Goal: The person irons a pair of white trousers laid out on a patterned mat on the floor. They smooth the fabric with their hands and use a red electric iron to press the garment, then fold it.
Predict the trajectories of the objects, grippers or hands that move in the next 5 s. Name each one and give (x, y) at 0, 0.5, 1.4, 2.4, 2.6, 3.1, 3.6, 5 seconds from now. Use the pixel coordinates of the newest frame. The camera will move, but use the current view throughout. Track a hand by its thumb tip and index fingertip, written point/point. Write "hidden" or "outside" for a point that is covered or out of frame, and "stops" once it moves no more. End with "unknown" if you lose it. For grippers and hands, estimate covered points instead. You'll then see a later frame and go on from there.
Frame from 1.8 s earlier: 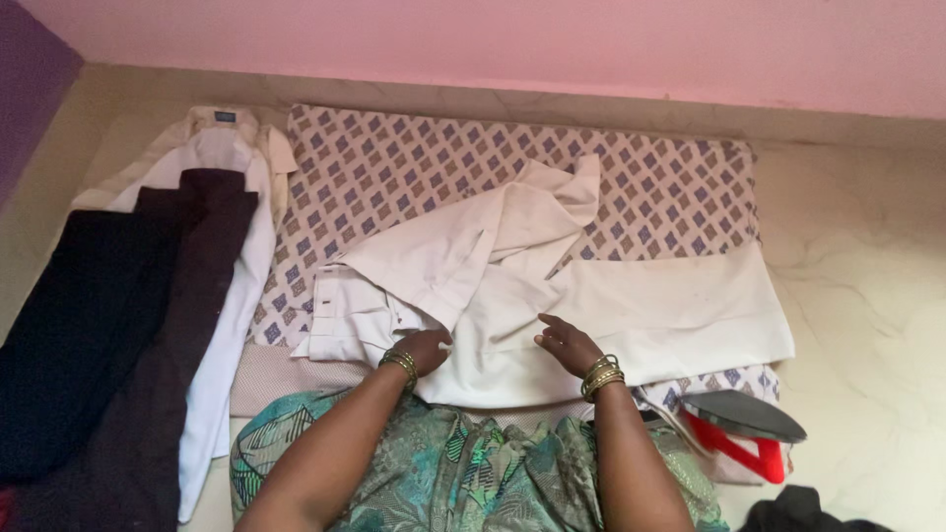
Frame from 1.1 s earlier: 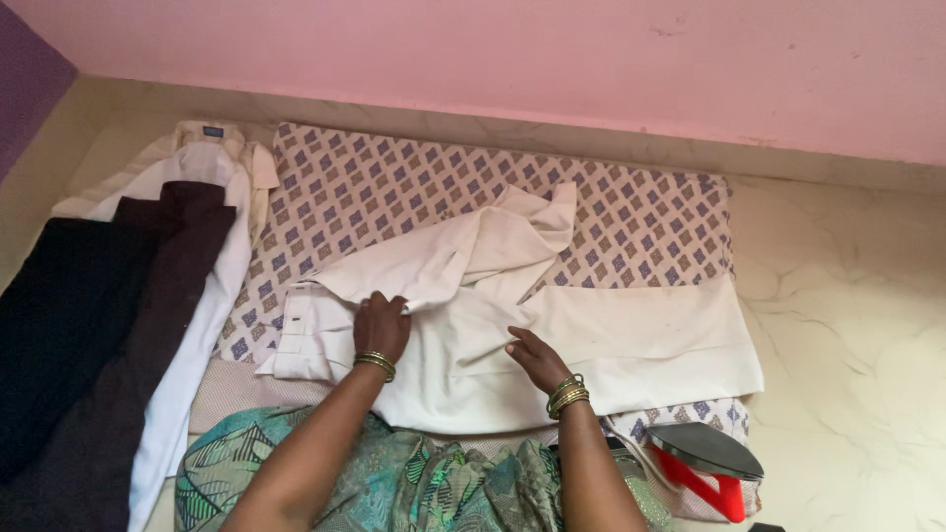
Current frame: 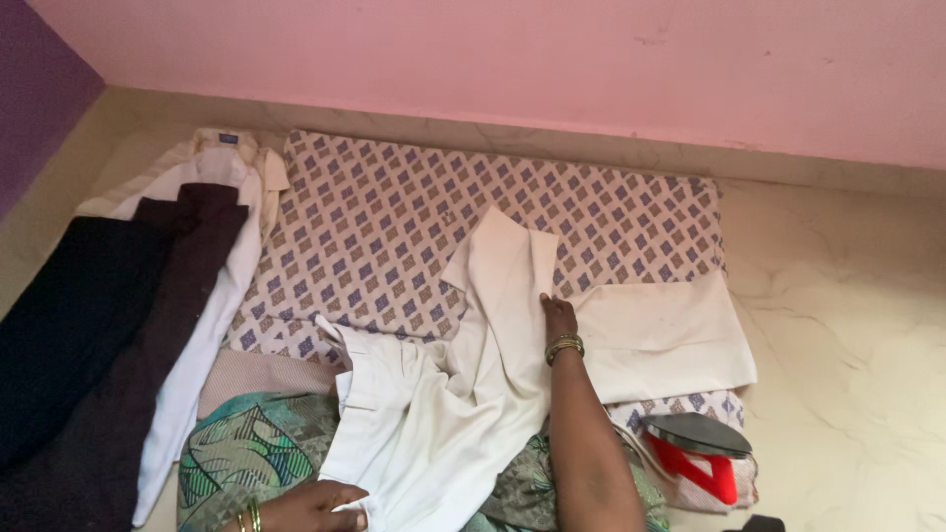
white trousers: (495, 369) (513, 358) (530, 371) (538, 252) (536, 253) (503, 261) (486, 306) (509, 319)
left hand: (357, 520)/(361, 500) (319, 461)/(319, 442) (208, 285)/(214, 278) (354, 279)/(340, 273) (372, 276)/(354, 274) (322, 250)/(309, 247) (249, 313)/(230, 319) (431, 468)/(432, 455)
right hand: (543, 297)/(553, 301) (725, 275)/(718, 254) (937, 430)/outside (549, 364)/(543, 351) (509, 365)/(509, 359) (521, 363)/(519, 356) (537, 375)/(541, 363) (605, 384)/(616, 370)

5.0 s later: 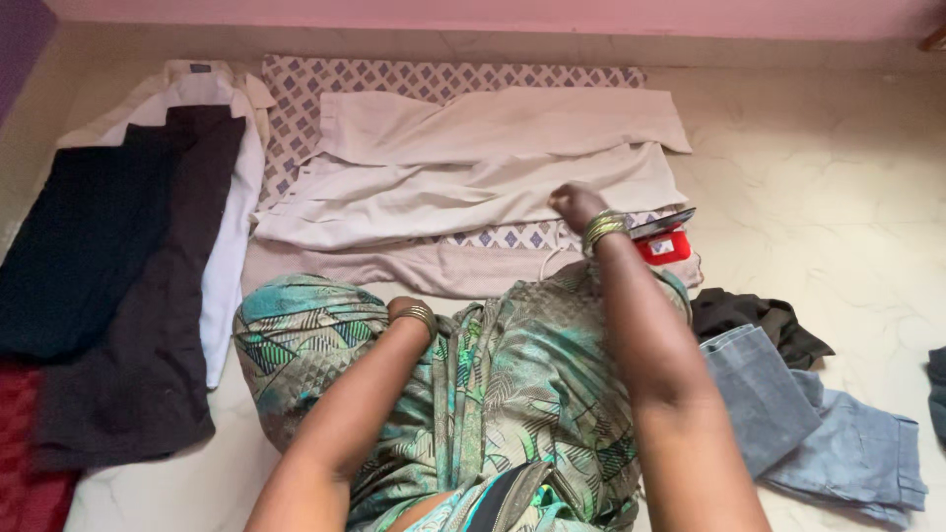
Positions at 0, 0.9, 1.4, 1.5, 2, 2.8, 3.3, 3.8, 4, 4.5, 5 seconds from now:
white trousers: (473, 170) (473, 191) (468, 193) (465, 193) (443, 180) (472, 195) stops
left hand: (422, 327)/(420, 323) (279, 220)/(273, 232) (273, 244)/(249, 264) (274, 238)/(264, 257) (220, 198)/(195, 198) (360, 220)/(352, 213) (231, 232)/(231, 229) (288, 126)/(280, 122) (319, 42)/(309, 35) (315, 198)/(307, 195) (357, 167)/(353, 161)
right hand: (548, 200)/(553, 196) (559, 246)/(559, 236) (560, 245)/(563, 247) (561, 252)/(566, 256) (561, 254)/(567, 259) (603, 275)/(608, 281) (581, 263)/(582, 264) (583, 257)/(582, 255) (582, 263)/(581, 265) (586, 261)/(583, 264) (665, 301)/(672, 291)

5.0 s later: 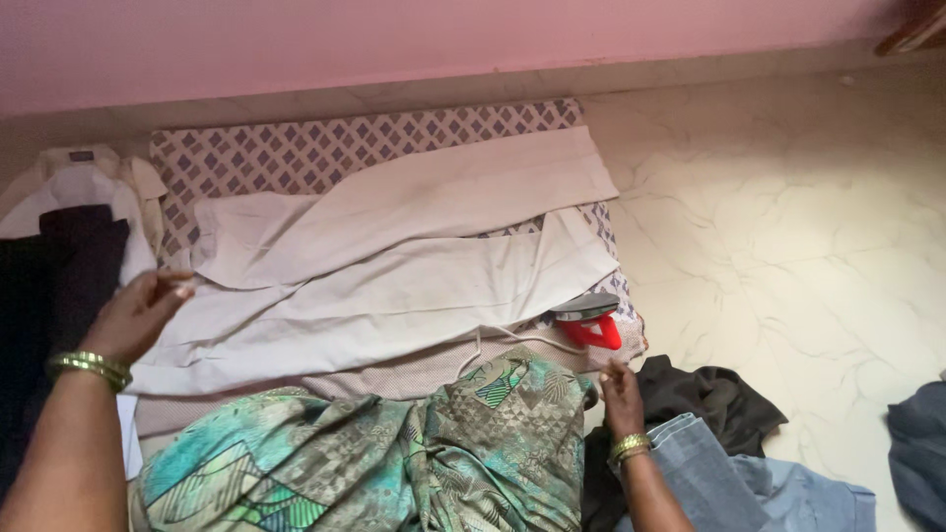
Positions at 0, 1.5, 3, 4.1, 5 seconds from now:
white trousers: (384, 259) (384, 259) (384, 259) (388, 261) (371, 281)
red electric iron: (588, 319) (588, 319) (371, 317) (370, 300) (363, 301)
left hand: (187, 291)/(189, 277) (304, 337)/(296, 329) (328, 383)/(326, 370) (237, 239)/(234, 225) (218, 276)/(211, 254)
right hand: (600, 369)/(611, 352) (460, 274)/(472, 273) (392, 323)/(403, 299) (367, 307)/(381, 294) (365, 312)/(375, 291)

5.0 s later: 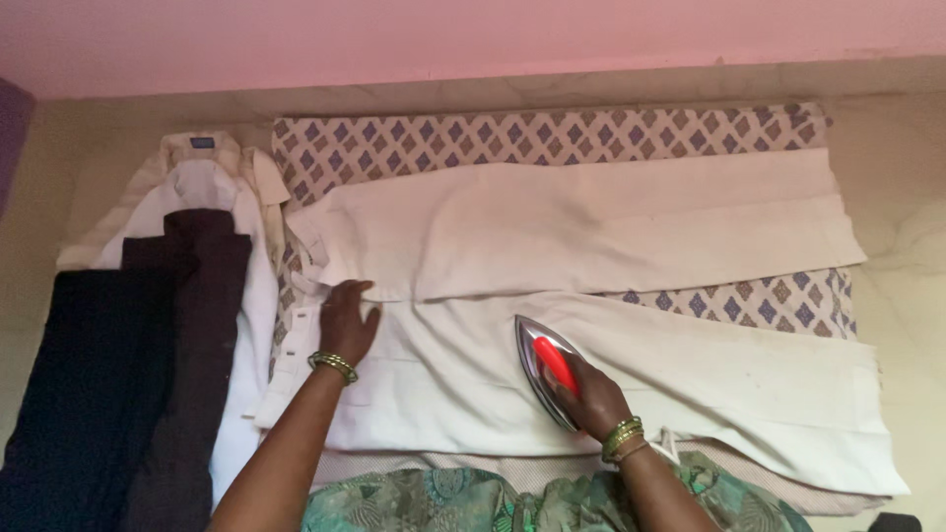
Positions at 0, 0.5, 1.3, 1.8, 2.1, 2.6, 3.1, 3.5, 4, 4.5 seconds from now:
red electric iron: (553, 369) (575, 378) (555, 408) (665, 424) (758, 426) (617, 414) (690, 396) (839, 434) (862, 413) (880, 445)
left hand: (377, 308)/(370, 282) (510, 469)/(503, 437) (470, 486)/(475, 468) (467, 482)/(469, 465) (459, 475)/(458, 459) (469, 481)/(462, 458) (470, 473)/(464, 457) (465, 470)/(465, 453) (470, 473)/(469, 454) (470, 465)/(469, 449)
right hand: (554, 383)/(562, 351) (581, 390)/(593, 368) (569, 433)/(563, 405) (673, 466)/(678, 426) (780, 442)/(799, 423) (636, 433)/(643, 406) (711, 406)/(727, 396) (867, 446)/(889, 449) (891, 418)/(916, 424) (918, 456)/(937, 455)

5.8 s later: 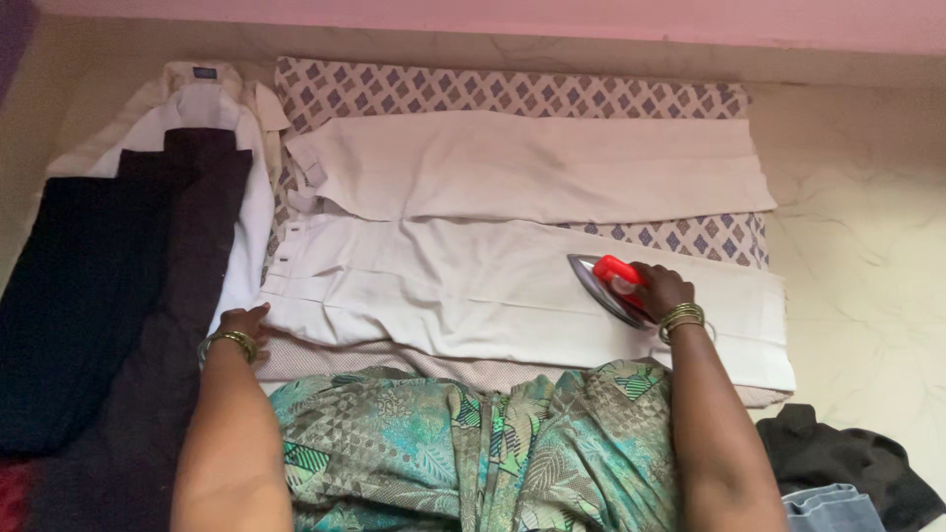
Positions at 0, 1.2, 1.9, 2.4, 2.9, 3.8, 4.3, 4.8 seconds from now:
white trousers: (517, 236) (505, 231) (490, 231) (483, 229) (480, 226) (468, 225) (473, 231) (469, 233)
red electric iron: (615, 288) (477, 294) (419, 263) (392, 305) (356, 273) (313, 298) (370, 311) (447, 338)
left hand: (269, 304)/(266, 321) (257, 294)/(256, 305) (241, 289)/(230, 299) (236, 291)/(225, 302) (240, 289)/(235, 294) (247, 288)/(245, 286) (243, 290)/(236, 291) (241, 288)/(237, 291)
right hand: (634, 284)/(631, 267) (486, 289)/(490, 272) (427, 259)/(430, 240) (405, 304)/(401, 283) (365, 269)/(364, 250) (320, 300)/(315, 276) (376, 318)/(370, 297) (464, 345)/(448, 332)

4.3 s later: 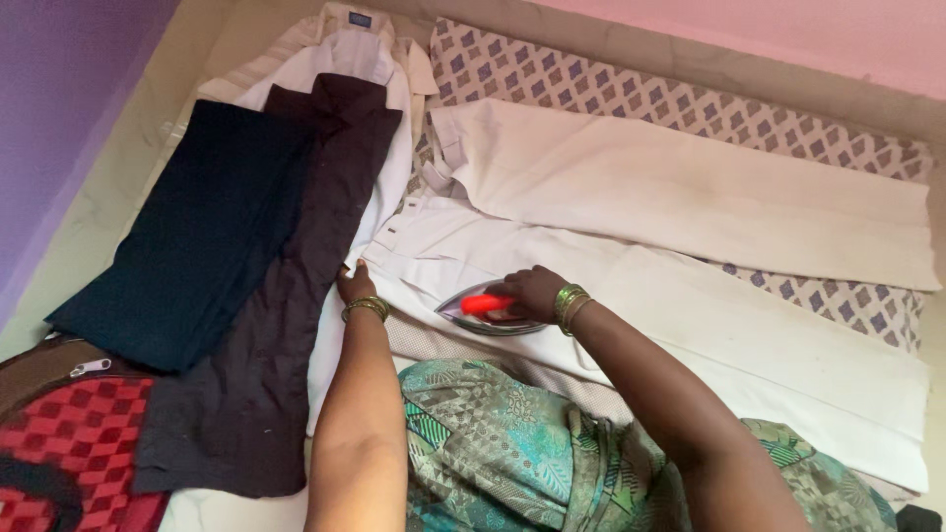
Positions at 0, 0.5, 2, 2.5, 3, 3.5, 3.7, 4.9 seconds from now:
white trousers: (650, 259) (652, 262) (724, 258) stops
red electric iron: (491, 309) (563, 355) (660, 324) (621, 329) (685, 313) (793, 361) (766, 353) (716, 374)
left hand: (359, 255)/(350, 255) (358, 254)/(352, 255) (477, 249)/(458, 216) (547, 290)/(539, 249) (557, 308)/(537, 250) stops
right hand: (497, 318)/(492, 294) (581, 367)/(564, 349) (669, 325)/(678, 309) (630, 343)/(638, 308) (700, 319)/(712, 294) (805, 351)/(822, 353) (781, 347)/(793, 346) (730, 384)/(743, 376)

